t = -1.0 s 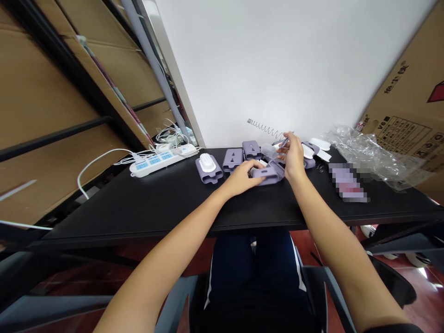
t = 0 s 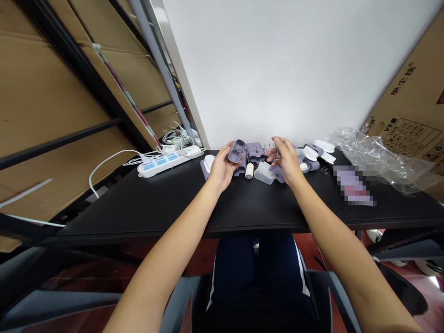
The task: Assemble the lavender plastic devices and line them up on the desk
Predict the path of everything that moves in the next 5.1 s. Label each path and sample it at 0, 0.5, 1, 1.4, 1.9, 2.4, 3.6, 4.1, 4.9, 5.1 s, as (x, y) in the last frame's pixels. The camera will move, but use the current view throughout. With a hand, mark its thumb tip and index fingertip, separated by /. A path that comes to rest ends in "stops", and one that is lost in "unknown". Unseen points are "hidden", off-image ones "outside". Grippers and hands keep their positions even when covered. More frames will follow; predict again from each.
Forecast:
lavender case with white brush attached: (207, 166) (207, 166) (207, 166) (207, 166) (207, 166) (207, 166) (215, 170) (209, 151) (218, 150) (219, 150)
metal spring with lavender plate: (266, 146) (265, 147) (259, 148) (258, 148) (250, 148) (252, 144) stops
lavender end cap: (237, 152) (238, 151) (240, 150) (239, 150) (228, 146) (241, 158) (269, 147) (270, 145) (265, 145) (269, 141)
left hand: (231, 146)/(233, 142) (236, 148)/(235, 144) (242, 149)/(235, 139) (244, 150)/(235, 140) (225, 141)/(221, 144) (237, 144)/(236, 150) (219, 164)/(210, 151) (202, 143)/(205, 147) (212, 142)/(213, 146) (213, 144)/(216, 147)
right hand: (274, 135)/(272, 140) (271, 137)/(270, 140) (268, 138)/(268, 140) (268, 138)/(269, 139) (266, 138)/(262, 147) (264, 143)/(260, 150) (268, 148)/(273, 149) (270, 141)/(264, 147) (264, 145)/(265, 146) (267, 142)/(269, 144)

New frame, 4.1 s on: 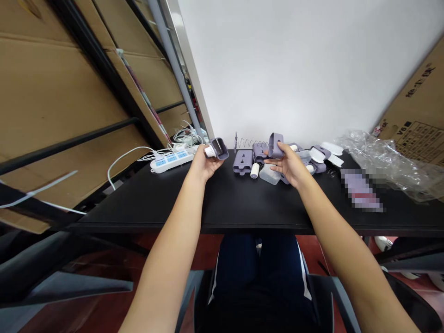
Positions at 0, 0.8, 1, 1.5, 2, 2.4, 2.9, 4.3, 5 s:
lavender case with white brush attached: (217, 150) (226, 149) (227, 149) (228, 149) (230, 149) (230, 149) (230, 149) (238, 148) (238, 148)
lavender end cap: (276, 145) (272, 145) (276, 142) (278, 141) (278, 140) (275, 142) (270, 145) (262, 150) (262, 152)
left hand: (210, 142)/(214, 145) (220, 141)/(221, 145) (221, 143)/(224, 146) (222, 142)/(225, 146) (222, 142)/(226, 146) (223, 142)/(226, 146) (226, 139)/(226, 145) (240, 144)/(227, 138) (239, 144)/(225, 139)
right hand: (277, 142)/(270, 148) (271, 146)/(271, 147) (274, 143)/(276, 144) (274, 143)/(279, 141) (274, 142)/(280, 139) (270, 144)/(278, 141) (265, 149)/(272, 145) (258, 157)/(264, 148) (258, 160)/(263, 151)

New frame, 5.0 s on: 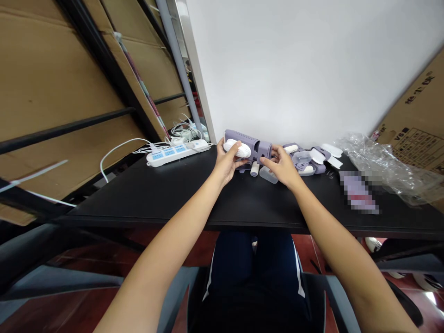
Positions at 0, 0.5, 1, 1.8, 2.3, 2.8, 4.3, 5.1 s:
lavender case with white brush attached: (240, 145) (239, 145) (242, 145) (244, 147) (226, 149) (213, 161) (204, 163) (204, 163)
lavender end cap: (264, 151) (263, 151) (263, 151) (263, 152) (236, 160) (212, 173) (202, 174) (202, 174)
lavender case with keyhole slots: (244, 167) (244, 167) (244, 167) (244, 167) (244, 167) (244, 167) (235, 146) (223, 141)
small white roller: (255, 168) (255, 168) (255, 168) (255, 168) (255, 168) (255, 168) (255, 168) (258, 155)
left hand: (241, 141)/(226, 135) (242, 142)/(226, 136) (245, 143)/(229, 134) (244, 143)/(232, 135) (215, 136)/(219, 140) (220, 153)/(212, 143) (240, 154)/(229, 139) (223, 140)/(229, 142)
right hand: (260, 158)/(265, 149) (259, 160)/(263, 149) (259, 158)/(264, 148) (257, 159)/(262, 147) (273, 145)/(271, 147) (274, 147)/(272, 145) (258, 173)/(263, 164) (241, 175)/(246, 165)

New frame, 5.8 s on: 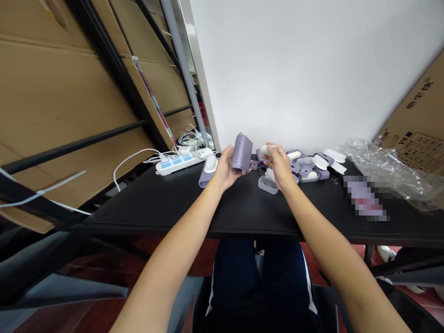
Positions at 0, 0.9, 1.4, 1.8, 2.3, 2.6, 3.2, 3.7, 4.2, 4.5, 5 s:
lavender case with keyhole slots: (241, 153) (256, 165) (256, 166) (256, 164) (251, 159) stops
small white roller: (265, 149) (266, 148) (266, 147) (263, 147) (260, 148) (259, 148) (259, 147) (254, 145) (253, 146) (255, 148) (257, 149)
left hand: (235, 145)/(244, 147) (261, 169)/(255, 151) (263, 171)/(256, 151) (263, 168)/(255, 151) (256, 168)/(246, 144) (255, 168)/(246, 144) (256, 167)/(245, 143) (253, 165)/(241, 141) (252, 165)/(241, 142) (253, 166)/(243, 144) (255, 168)/(245, 144)
right hand: (269, 145)/(266, 144) (274, 141)/(265, 147) (274, 142)/(268, 147) (270, 145)/(266, 143) (261, 153)/(263, 149) (262, 152)/(262, 151) (262, 150)/(261, 151) (273, 142)/(263, 142) (296, 138)/(284, 146) (279, 165)/(277, 168) (274, 173)/(275, 171)

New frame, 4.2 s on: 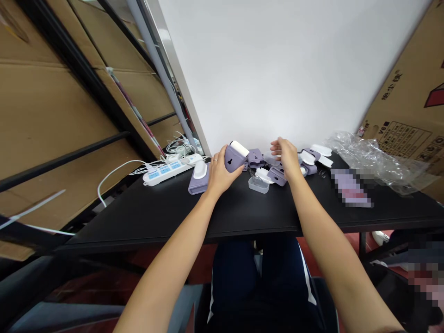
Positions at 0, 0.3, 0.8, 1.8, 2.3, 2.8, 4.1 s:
lavender case with keyhole slots: (234, 159) (236, 160) (237, 160) (237, 160) (237, 160) (241, 163) (240, 166)
small white roller: (239, 148) (241, 149) (244, 151) (244, 151) (244, 151) (248, 154) (248, 157)
clear plastic cover: (259, 185) (259, 185) (259, 185) (257, 167) (264, 159) (261, 154) (248, 157)
left hand: (241, 167)/(227, 145) (242, 168)/(229, 146) (244, 169)/(232, 146) (244, 169)/(232, 147) (244, 169)/(231, 148) (247, 173)/(238, 150) (248, 175)/(239, 153)
right hand: (280, 136)/(270, 145) (267, 164)/(266, 167) (264, 173)/(265, 170) (265, 162)/(263, 163) (264, 162)/(263, 157) (267, 151)/(265, 152) (251, 156)/(248, 150)

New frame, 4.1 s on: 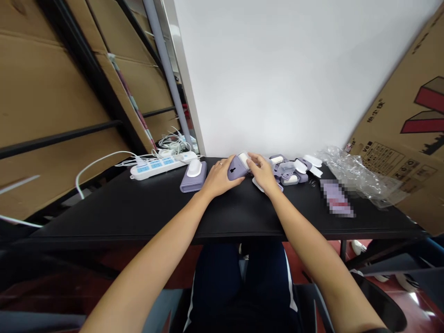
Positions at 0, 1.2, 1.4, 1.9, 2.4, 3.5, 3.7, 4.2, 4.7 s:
lavender case with keyhole slots: (237, 168) (233, 166) (224, 164) (217, 166) (213, 163) (234, 168) (237, 169) (236, 165) (236, 165)
small white roller: (245, 160) (239, 155) (219, 150) hidden hidden (231, 151) (234, 152) (234, 149) (234, 148)
clear plastic cover: (246, 160) (239, 155) (220, 149) hidden hidden (231, 152) stops
white oval brush: (257, 184) (257, 184) (257, 184) (255, 181) (250, 165) (253, 164) (247, 165) (245, 166) (243, 166)
left hand: (243, 178)/(237, 156) (243, 172)/(223, 145) (225, 152)/(216, 146) (206, 153)/(220, 159) (204, 154)/(219, 157) (232, 161)/(231, 158) (240, 162)/(238, 162) (237, 158)/(236, 159) (236, 158)/(236, 159)
right hand: (248, 159)/(246, 154) (249, 156)/(248, 150) (264, 151)/(254, 153) (256, 181)/(256, 174) (247, 167)/(248, 154) (252, 160)/(253, 155) (245, 164)/(248, 156) (243, 166)/(246, 161) (241, 168)/(245, 159)

